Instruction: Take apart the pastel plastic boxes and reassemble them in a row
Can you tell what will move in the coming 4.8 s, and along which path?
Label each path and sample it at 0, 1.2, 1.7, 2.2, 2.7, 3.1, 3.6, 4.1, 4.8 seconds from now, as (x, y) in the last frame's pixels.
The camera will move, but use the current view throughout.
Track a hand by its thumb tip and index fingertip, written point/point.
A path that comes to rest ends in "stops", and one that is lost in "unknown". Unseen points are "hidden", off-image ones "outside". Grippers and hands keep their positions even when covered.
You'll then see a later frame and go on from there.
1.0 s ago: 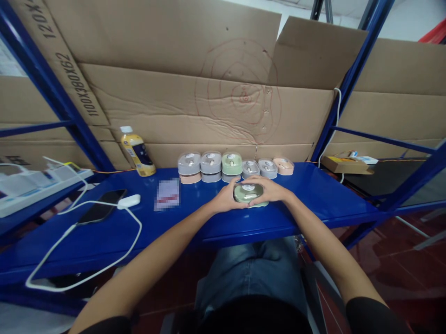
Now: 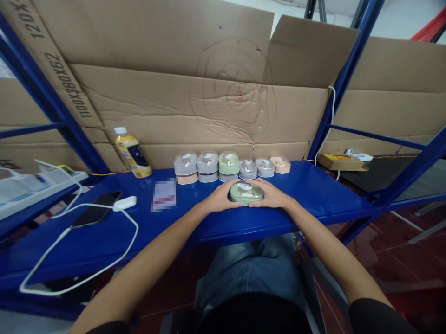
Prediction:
green plastic box: (247, 193) (293, 164) stops
grey plastic box: (247, 169) (247, 169) (247, 168) (257, 191) (249, 196) (240, 173) (250, 192) (248, 195) (249, 177)
left hand: (244, 206)/(242, 181) (242, 200)/(241, 188) (242, 200)/(242, 191) (246, 205)/(241, 182) (246, 210)/(248, 195) (235, 182)/(235, 177) (247, 207)/(241, 177) (246, 211)/(241, 177) (239, 193)/(239, 183)
right hand: (250, 208)/(244, 182) (295, 160)/(301, 156) (246, 177)/(247, 161) (251, 195)/(258, 176) (259, 183)/(258, 169) (272, 165)/(271, 160) (254, 205)/(246, 180) (249, 207)/(240, 185) (256, 185)/(256, 173)

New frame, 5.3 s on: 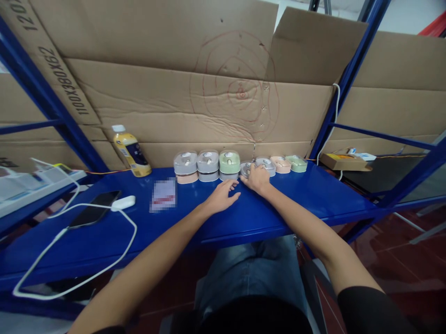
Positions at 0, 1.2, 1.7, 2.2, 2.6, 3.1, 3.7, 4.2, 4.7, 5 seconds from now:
grey plastic box: (247, 171) (297, 156) (290, 156) (285, 156) stops
green plastic box: (229, 161) (229, 161) (229, 161) (229, 161) (226, 159) (247, 176) (244, 191) (242, 179) (247, 191) (246, 190)
left hand: (240, 193)/(240, 185) (240, 193)/(240, 187) (240, 193)/(240, 186) (240, 193)/(239, 191) (231, 186)/(226, 193) (233, 178)/(228, 169) (244, 206)/(239, 175) (239, 186)/(241, 181) (246, 200)/(242, 178) (246, 205)/(237, 173)
right hand: (241, 175)/(253, 166) (294, 156)/(311, 150) (287, 156)/(296, 154) (263, 153)/(270, 147) (219, 169)/(234, 155) (257, 183)/(250, 169) (243, 204)/(238, 179) (264, 167)/(264, 160) (254, 193)/(249, 172) (246, 203)/(237, 180)

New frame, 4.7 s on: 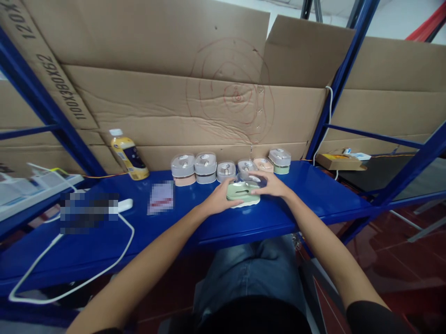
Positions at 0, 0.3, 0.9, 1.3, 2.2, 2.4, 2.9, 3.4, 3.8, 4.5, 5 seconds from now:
green plastic box: (243, 192) (242, 191) (243, 195) (260, 164) (262, 157) stops
grey plastic box: (226, 171) (226, 171) (226, 171) (226, 171) (224, 171) (224, 179) (235, 191) (238, 189) (232, 175) (239, 193) (238, 193)
left hand: (243, 201)/(238, 179) (243, 206)/(234, 174) (242, 209)/(240, 181) (237, 193)/(235, 179) (220, 180)/(223, 176) (217, 178)/(220, 173) (237, 202)/(230, 170) (239, 196)/(239, 190) (232, 185)/(231, 177) (242, 210)/(232, 174) (240, 209)/(234, 177)
right hand: (251, 194)/(246, 174) (243, 204)/(234, 182) (246, 212)/(239, 184) (258, 175)/(266, 156) (224, 181)/(223, 165) (225, 193)/(223, 175) (236, 202)/(232, 179) (255, 170)/(257, 162) (258, 164)/(258, 159) (238, 207)/(230, 183) (237, 208)/(230, 184)

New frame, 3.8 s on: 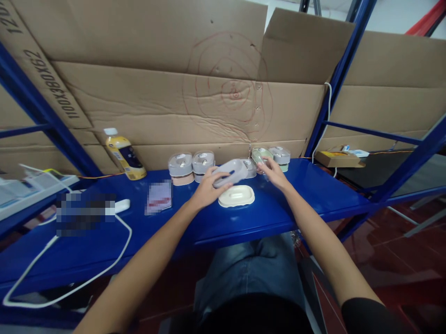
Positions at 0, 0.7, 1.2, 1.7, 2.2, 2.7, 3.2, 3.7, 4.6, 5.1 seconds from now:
grey plastic box: (231, 173) (238, 192) (237, 192) (245, 160) stops
grey plastic box: (203, 161) (203, 161) (203, 161) (203, 161) (204, 159) (208, 157) (237, 189) stops
left hand: (231, 184)/(230, 176) (241, 209)/(231, 173) (239, 208)/(233, 176) (224, 179)/(220, 162) (214, 170)/(207, 155) (207, 164)/(211, 152) (231, 200)/(237, 184) (232, 206)/(228, 175) (234, 200)/(234, 182) (235, 206)/(227, 175)
right hand: (257, 163)/(257, 157) (237, 206)/(229, 182) (236, 207)/(229, 183) (243, 168)/(251, 153) (236, 160)/(248, 152) (252, 158)/(254, 155) (237, 201)/(233, 178) (236, 192)/(236, 173) (243, 184)/(243, 167) (236, 202)/(229, 180)

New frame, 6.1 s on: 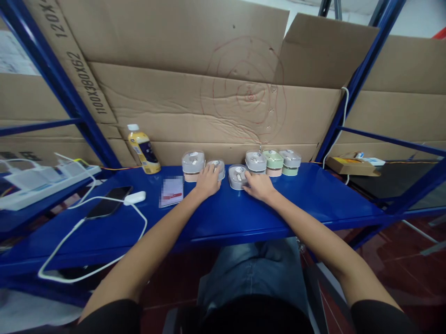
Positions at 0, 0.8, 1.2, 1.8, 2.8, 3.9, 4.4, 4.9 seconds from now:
grey plastic box: (216, 170) (229, 192) (246, 191) (243, 180) (245, 192) (243, 192) (221, 198) (219, 171)
left hand: (218, 180)/(220, 167) (227, 203)/(225, 185) (245, 206)/(243, 176) (236, 187)/(239, 181) (245, 206)/(238, 177) (244, 207)/(239, 181) (220, 214)/(220, 197) (218, 179)/(219, 170)
right hand: (244, 186)/(245, 176) (238, 181)/(236, 177) (244, 205)/(240, 180) (264, 165)/(263, 161) (245, 206)/(236, 182) (243, 205)/(234, 183) (232, 198)/(231, 180) (243, 187)/(244, 181)

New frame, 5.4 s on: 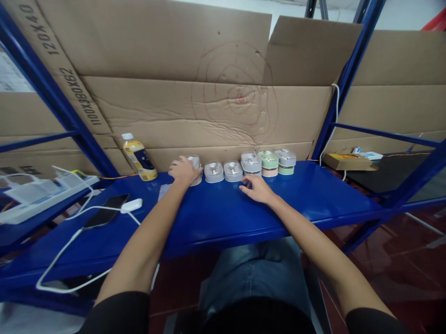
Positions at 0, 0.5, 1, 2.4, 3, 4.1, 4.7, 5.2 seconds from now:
grey plastic box: (192, 165) (235, 183) (240, 194) (242, 191) (244, 194) (233, 162) stops
pink plastic box: (196, 180) (196, 180) (196, 180) (196, 180) (196, 180) (196, 180) (194, 173) (236, 184)
left hand: (203, 168)/(182, 158) (233, 197)/(233, 173) (238, 208)/(236, 178) (242, 207)/(235, 176) (244, 210)/(241, 179) (239, 160)/(228, 157) (205, 178)/(187, 168) (238, 196)/(240, 172)
right hand: (240, 187)/(241, 184) (240, 194)/(243, 165) (243, 190)/(244, 172) (243, 204)/(233, 182) (244, 206)/(234, 186) (268, 157)/(262, 165) (266, 158)/(262, 167) (245, 190)/(245, 167)

